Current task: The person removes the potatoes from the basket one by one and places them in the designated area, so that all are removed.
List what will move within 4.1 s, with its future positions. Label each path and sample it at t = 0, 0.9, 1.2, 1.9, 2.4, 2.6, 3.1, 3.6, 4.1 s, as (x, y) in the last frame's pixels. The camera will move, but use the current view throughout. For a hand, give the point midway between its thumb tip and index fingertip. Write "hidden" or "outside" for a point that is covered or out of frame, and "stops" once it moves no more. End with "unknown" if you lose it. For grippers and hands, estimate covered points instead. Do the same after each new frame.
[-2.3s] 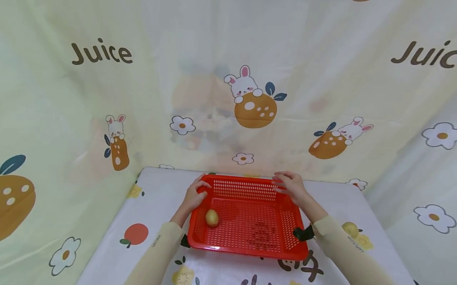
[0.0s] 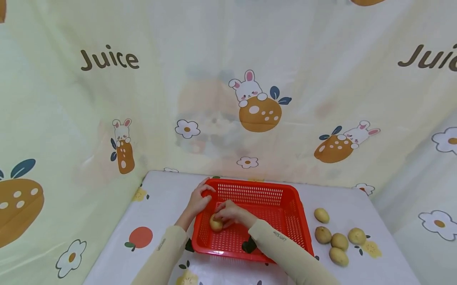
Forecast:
yellow potato: (216, 223) (244, 209) (257, 209) (288, 204) (320, 214) (329, 221) (341, 243) (344, 261) (350, 271)
right hand: (222, 213) (251, 201) (265, 200) (297, 194) (329, 205) (337, 213) (347, 233) (351, 249) (356, 261)

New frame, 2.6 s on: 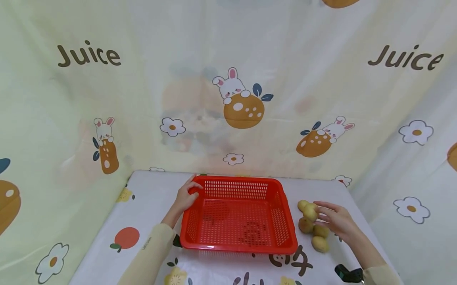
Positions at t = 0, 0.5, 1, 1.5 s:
yellow potato: (311, 212) (322, 231) (325, 248) (330, 257)
right hand: (318, 204) (327, 222) (331, 236) (336, 247)

